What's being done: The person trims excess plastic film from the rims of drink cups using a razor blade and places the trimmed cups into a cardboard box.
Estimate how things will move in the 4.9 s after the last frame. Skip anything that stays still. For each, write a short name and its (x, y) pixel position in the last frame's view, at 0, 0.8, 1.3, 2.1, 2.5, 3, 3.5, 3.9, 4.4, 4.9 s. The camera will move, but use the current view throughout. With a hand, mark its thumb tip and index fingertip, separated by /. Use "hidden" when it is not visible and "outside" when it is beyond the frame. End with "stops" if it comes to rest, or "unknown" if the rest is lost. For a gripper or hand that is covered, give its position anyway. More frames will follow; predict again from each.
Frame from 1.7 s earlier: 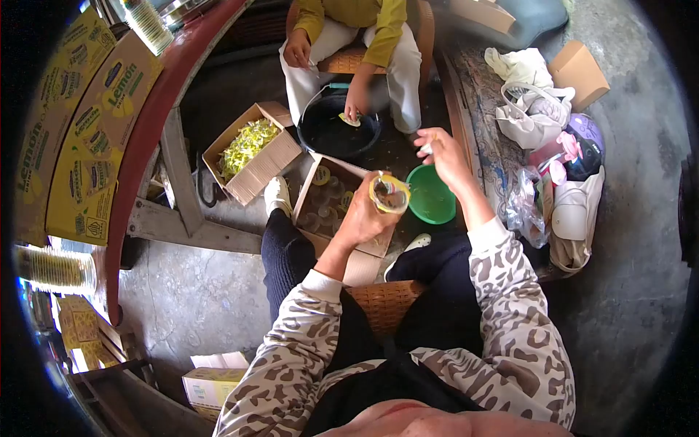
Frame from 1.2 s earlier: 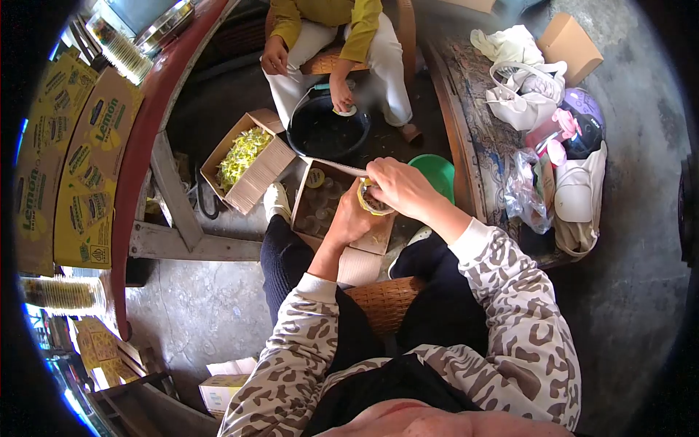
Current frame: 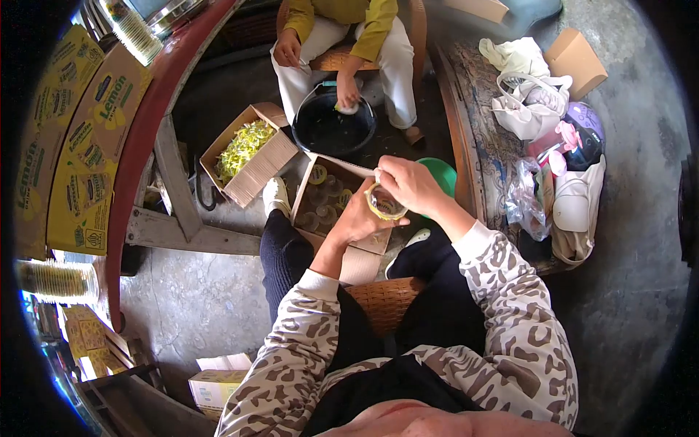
clear plastic lemon drink cup with yellow film rim: (384, 203) (381, 188) (383, 192) (357, 175) (338, 166) (301, 161) (298, 163) (274, 176) (241, 200) (238, 199)
long metal razor blade: hidden (417, 146) (402, 172) (392, 183) (382, 190) (383, 178) (383, 167) hidden hidden hidden
left hand: (401, 220)/(388, 183) (397, 203)/(381, 174) (392, 202)/(383, 176) (377, 181)/(356, 162) (360, 171)/(335, 155) (321, 157)/(304, 153) (319, 160)/(299, 157) (295, 169)/(276, 162) (260, 191)/(239, 184) (257, 188)/(241, 184)
right hand: (380, 172)/(388, 173) (411, 147)/(409, 143) (384, 182)/(385, 173) (405, 164)/(396, 163) (378, 181)/(372, 182) (406, 161)/(397, 158) (378, 168)/(377, 161) (297, 162)/(292, 168) (248, 133)/(247, 136) (274, 181)/(274, 177)

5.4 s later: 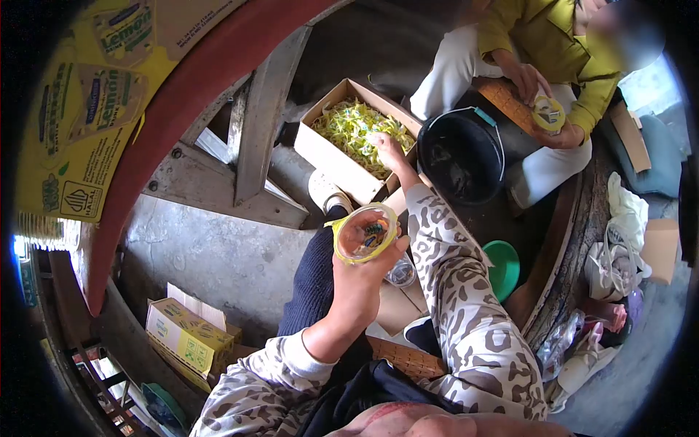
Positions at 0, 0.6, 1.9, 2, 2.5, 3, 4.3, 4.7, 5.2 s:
clear plastic lemon drink cup with yellow film rim: (368, 237) (326, 220) (372, 205) (372, 204) (369, 202) (377, 211) (415, 216) (455, 244) (480, 256)
long metal razor blade: hidden hidden hidden hidden hidden (602, 284) hidden (552, 283) (511, 303)
left hand: (401, 240)/(378, 216) (362, 211)/(322, 195) (385, 181)/(373, 167) (384, 180)/(372, 168) (384, 179)/(373, 171) (380, 180)/(376, 178) (443, 221)/(428, 187) (478, 267)/(470, 231) (480, 275)/(486, 243)
right hand: (373, 139)/(371, 134) (368, 179)/(366, 178) (486, 268)/(489, 268) (488, 263)/(491, 263) (502, 236)/(505, 230) (596, 296)/(599, 290) (568, 304)/(576, 303) (550, 284)/(555, 280) (508, 313)/(512, 294)

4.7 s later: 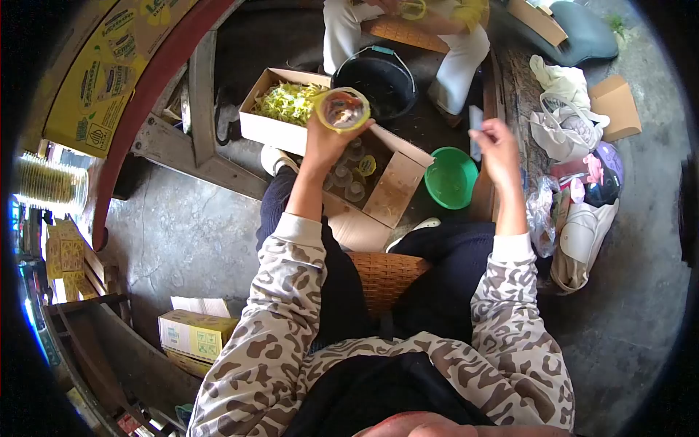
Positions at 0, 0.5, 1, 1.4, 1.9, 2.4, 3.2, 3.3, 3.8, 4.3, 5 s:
clear plastic lemon drink cup with yellow film rim: (343, 111) (377, 121) (382, 131) (386, 135) (389, 137) (389, 141) (387, 134) (387, 135) (392, 146) (381, 143) (385, 145)
long metal razor blade: (475, 131) (432, 152) (420, 142) (413, 151) (407, 149) (404, 142) (407, 148) (407, 148) (407, 149) (410, 143) (414, 140)
left hand: (372, 122)/(352, 99) (387, 136)/(377, 108) (393, 137)/(385, 117) (390, 139)/(386, 122) (389, 140)/(384, 124) (399, 148)/(387, 135) (399, 144)/(389, 123) (397, 142)/(387, 123) (404, 157)/(395, 138) (393, 157)/(388, 139) (398, 163)/(397, 140)
right hand: (472, 131)/(477, 129) (433, 160)/(430, 145) (435, 157)/(435, 150) (426, 160)/(426, 156) (420, 163)/(416, 154) (416, 164)/(413, 156) (424, 161)/(422, 155) (424, 162)/(422, 154) (418, 164)/(416, 157) (426, 157)/(424, 150) (428, 151)/(429, 147)

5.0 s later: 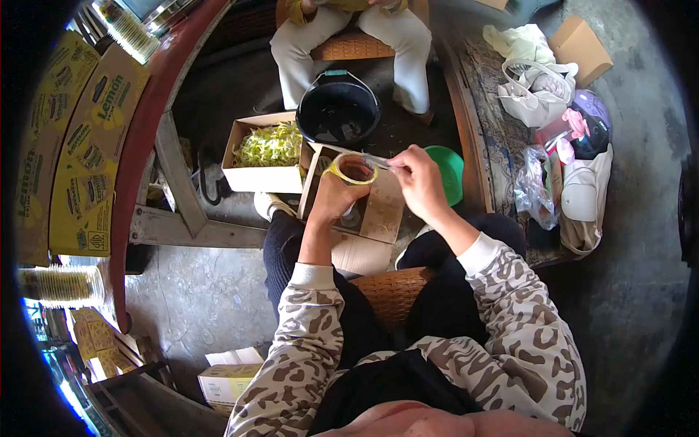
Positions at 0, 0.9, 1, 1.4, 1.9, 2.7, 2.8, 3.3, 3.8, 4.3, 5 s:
clear plastic lemon drink cup with yellow film rim: (354, 174) (375, 174) (378, 175) (375, 171) (369, 168) (357, 166) (356, 166) (357, 184) (362, 170) (352, 167) (353, 173)
long metal razor blade: (378, 162) (395, 151) (394, 154) (400, 147) (399, 147) (372, 161) (371, 161) (374, 165) (387, 157) (384, 163) (388, 160)
left hand: (370, 188)/(364, 165) (381, 179)/(372, 159) (381, 179)/(375, 161) (384, 181)/(373, 158) (382, 181)/(370, 158) (366, 175)/(353, 154) (367, 176)/(353, 156) (371, 184)/(364, 167) (374, 187)/(367, 158) (370, 170)/(354, 151) (369, 173)/(338, 138)
right hand: (395, 168)/(394, 164) (395, 170)/(397, 165) (396, 171)/(401, 166) (407, 159)/(413, 159) (406, 160)/(408, 157) (399, 173)/(394, 167) (397, 173)/(393, 168) (394, 178)/(392, 173) (405, 164)/(403, 160) (400, 170)/(400, 166) (405, 164)/(407, 162)

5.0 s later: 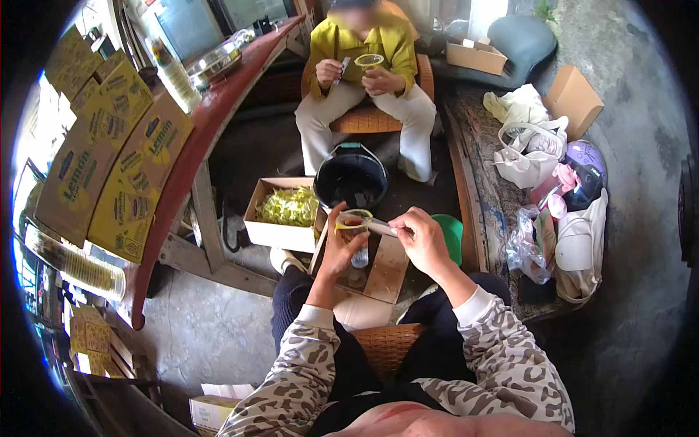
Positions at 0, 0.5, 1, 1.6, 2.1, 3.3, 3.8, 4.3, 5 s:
clear plastic lemon drink cup with yellow film rim: (355, 235) (381, 242) (379, 226) (367, 219) (380, 238) (356, 198) (347, 186) (347, 176) (371, 215)
long metal razor blade: (381, 224) (387, 223) (399, 207) (388, 215) (397, 206) (389, 223) (392, 228) (393, 226) (386, 223)
left hand: (367, 235)/(344, 205) (363, 235)/(365, 227) (369, 226)/(365, 225) (365, 228)/(361, 222) (352, 220)/(361, 218) (355, 209)/(348, 209) (345, 191)/(335, 186) (343, 186)/(332, 182) (351, 215)/(357, 215)
right hand: (395, 228)/(396, 226) (401, 226)/(402, 224) (411, 218)/(410, 209) (402, 223)/(397, 216) (401, 217)/(402, 210) (408, 224)/(404, 220) (408, 231)/(405, 228) (408, 228)/(407, 225) (402, 228)/(401, 224)

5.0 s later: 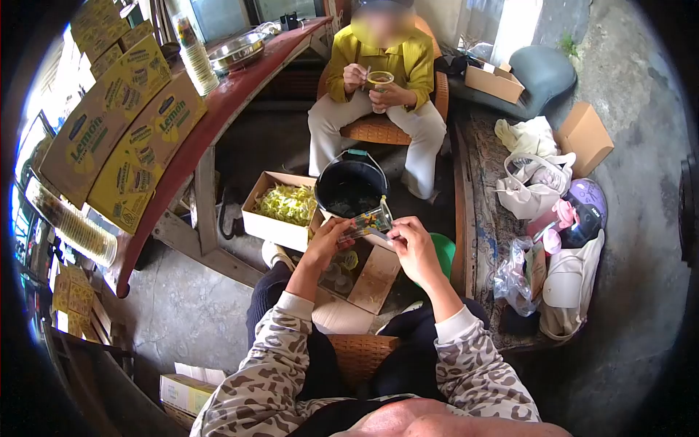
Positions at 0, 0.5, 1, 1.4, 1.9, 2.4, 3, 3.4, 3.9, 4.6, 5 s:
clear plastic lemon drink cup with yellow film rim: (365, 224) (368, 223) (365, 223) (356, 225) (343, 226) (352, 228) (348, 233) (351, 236) (350, 237) (344, 233) (333, 227)
long metal razor blade: (378, 234) (380, 226) (381, 228) (374, 230) (391, 227) (389, 232) (386, 233) (383, 237) (379, 240) (390, 242) (387, 249)
left hand: (345, 221)/(352, 222) (347, 219)/(353, 219) (359, 235)/(362, 226) (357, 230)/(360, 222) (344, 224)/(346, 218) (362, 238)/(361, 227) (349, 235)/(362, 223) (351, 240)/(365, 225) (350, 241)/(366, 225) (343, 237)/(358, 221) (334, 230)/(346, 212)

